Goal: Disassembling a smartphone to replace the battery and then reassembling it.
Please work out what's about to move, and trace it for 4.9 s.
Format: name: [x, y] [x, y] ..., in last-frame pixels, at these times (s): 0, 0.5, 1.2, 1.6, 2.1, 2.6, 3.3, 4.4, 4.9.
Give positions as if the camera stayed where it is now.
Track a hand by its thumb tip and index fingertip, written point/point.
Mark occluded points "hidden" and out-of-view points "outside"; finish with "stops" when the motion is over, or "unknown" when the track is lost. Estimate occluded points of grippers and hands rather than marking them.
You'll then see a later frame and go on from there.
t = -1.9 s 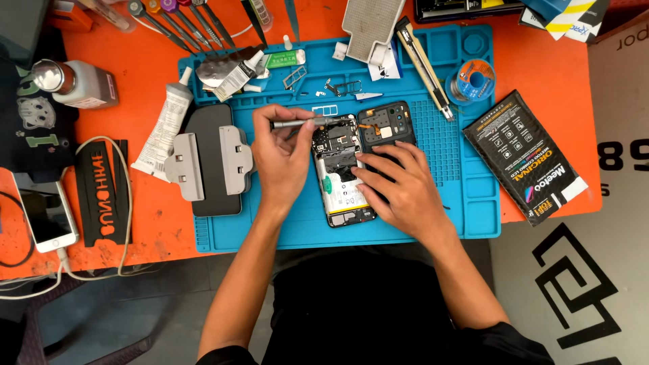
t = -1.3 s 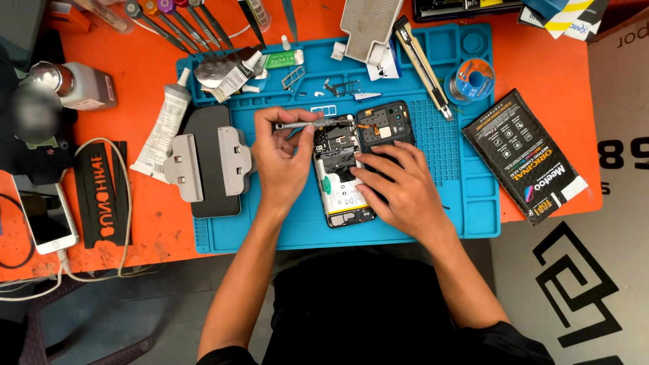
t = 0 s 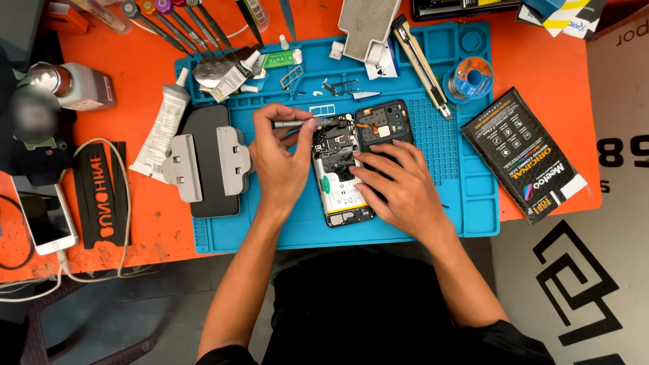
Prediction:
silver precision screwdriver: [300, 124] hidden hidden hidden hidden hidden [265, 155] [294, 204] [298, 208]
left hand: [307, 121]/[288, 113] [340, 120]/[353, 101] [352, 107]/[360, 96] [357, 101]/[352, 100] [341, 108]/[359, 93] [339, 115]/[361, 91] [272, 156]/[229, 136] [315, 206]/[278, 200] [316, 208]/[289, 209]
right hand: [356, 181]/[352, 173] [356, 182]/[353, 172] [356, 182]/[354, 172] [355, 183]/[354, 173] [355, 182]/[352, 173] [353, 183]/[351, 173] [352, 182]/[348, 172] [339, 192]/[336, 193] [345, 192]/[346, 196]

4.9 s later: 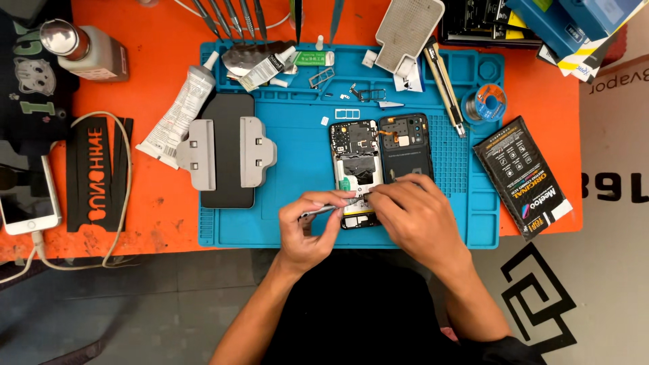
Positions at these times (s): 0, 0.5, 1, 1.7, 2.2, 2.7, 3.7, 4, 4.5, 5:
silver precision screwdriver: [329, 207] [329, 200] [310, 185] [318, 192] [319, 192] [322, 191] [330, 181] [310, 130] [333, 113] hidden
left hand: [345, 209]/[322, 206] [345, 201]/[325, 193] [324, 187]/[289, 174] [337, 197]/[297, 178] [338, 197]/[299, 179] [342, 196]/[305, 179] [352, 186]/[314, 160] [332, 128]/[308, 97] [345, 114]/[344, 79] [353, 117]/[378, 97]
right hand: [373, 196]/[373, 200] [368, 191]/[371, 196] [390, 180]/[397, 184] [384, 193]/[407, 182] [384, 191]/[406, 180] [383, 188]/[401, 180] [388, 183]/[399, 179] [382, 184]/[385, 177] [372, 185]/[373, 181] [371, 185]/[371, 180]

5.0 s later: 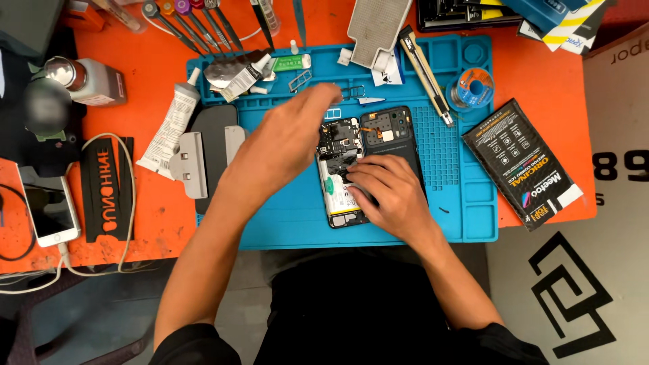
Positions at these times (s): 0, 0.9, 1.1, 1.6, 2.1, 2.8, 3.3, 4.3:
left hand: [316, 118]/[335, 96] [315, 115]/[322, 106] [319, 111]/[318, 104] [317, 118]/[321, 110] [307, 120]/[313, 110] [320, 200]/[326, 192] [344, 216]/[333, 185] [316, 202]/[305, 161]
right hand: [349, 183]/[348, 178] [346, 184]/[344, 177] [347, 184]/[344, 177] [345, 185]/[344, 178] [344, 185]/[343, 178] [415, 167]/[419, 155] [414, 152]/[419, 146] [426, 151]/[421, 133]

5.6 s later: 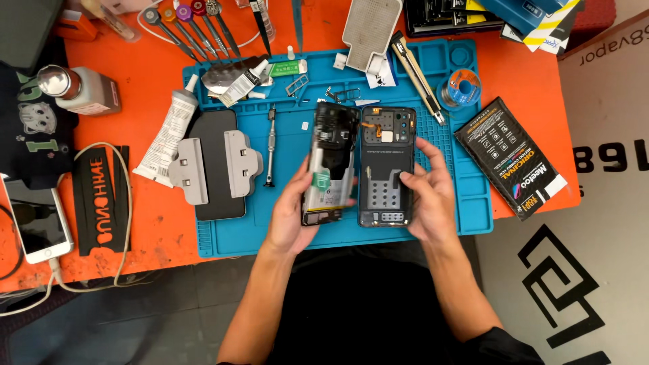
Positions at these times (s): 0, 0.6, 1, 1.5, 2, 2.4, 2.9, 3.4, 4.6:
smartphone body with screen and battery: [330, 164] [366, 160] [378, 156] [378, 156] [383, 154] [380, 155] [379, 156] [382, 157] [375, 212]
phone back cover with blue rim: [386, 166] [394, 167] [397, 169] hidden hidden hidden hidden hidden [382, 215]
left hand: [311, 175]/[321, 142] [380, 196]/[359, 140] [390, 190]/[386, 147] [388, 188]/[384, 145] [389, 186]/[384, 144] [385, 186]/[369, 135] [385, 185]/[367, 129] [392, 187]/[390, 147] [374, 237]/[390, 189]
right hand: [404, 177]/[416, 144] [393, 184]/[404, 149] [398, 186]/[416, 153] [397, 185]/[414, 148] [395, 187]/[417, 148] [390, 188]/[414, 147] [390, 189]/[412, 148] [393, 185]/[416, 147] [408, 189]/[411, 177]

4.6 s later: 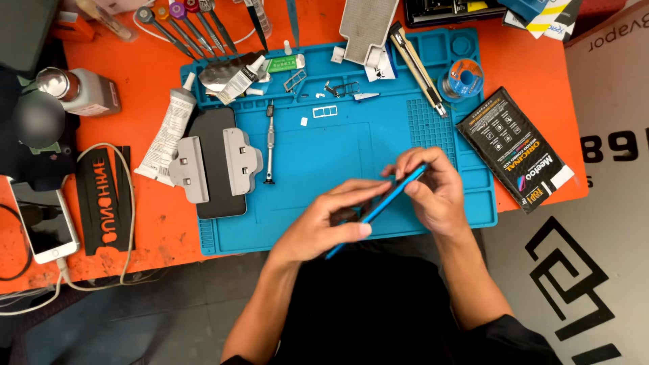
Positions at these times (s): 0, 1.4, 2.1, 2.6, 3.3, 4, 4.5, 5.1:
smartphone body with screen and battery: [373, 207] [389, 188] [381, 181] [377, 186] [380, 192] [397, 181] [396, 185] [398, 193]
phone back cover with blue rim: [379, 210] [392, 190] [383, 182] [381, 189] [383, 198] [399, 183] [400, 191] [407, 211]
left hand: [372, 232]/[388, 184] [357, 228]/[350, 224] [351, 194]/[364, 183] [359, 193]/[367, 187] [361, 194]/[365, 191] [386, 206]/[394, 179] [378, 213]/[380, 185] [390, 221]/[387, 198]
right hand: [407, 184]/[411, 171] [429, 152]/[429, 144] [424, 161]/[427, 155] [412, 176]/[415, 173] [436, 187]/[407, 171] [462, 135]/[448, 132] [465, 158]/[448, 136] [459, 198]/[446, 191]

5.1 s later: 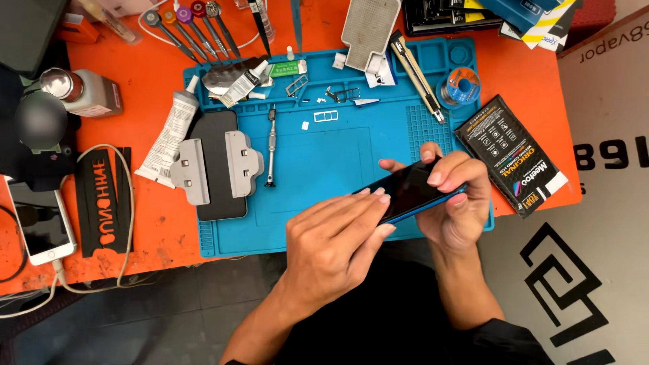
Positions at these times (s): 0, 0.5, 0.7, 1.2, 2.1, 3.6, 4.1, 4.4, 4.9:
smartphone body with screen and battery: [400, 196] [398, 198] [397, 199] [397, 198] [393, 192] [385, 181] [387, 184] [375, 180] [373, 182]
phone back cover with blue rim: [409, 213] [405, 217] [405, 216] [405, 216] [396, 196] [385, 186] [387, 189] [375, 187] [373, 197]
left hand: [391, 223]/[388, 200] [383, 220]/[389, 200] [383, 219]/[387, 202] [384, 219]/[389, 203] [384, 211]/[392, 187] [332, 194]/[342, 174] [346, 196]/[351, 183] [347, 198]/[347, 186] [361, 202]/[349, 195]
right hand: [459, 201]/[446, 194] [454, 209]/[442, 199] [451, 209]/[440, 200] [450, 212]/[441, 201] [440, 184]/[433, 169] [425, 187]/[437, 165] [473, 182]/[439, 178] [388, 195]/[418, 151] [392, 193]/[401, 181]

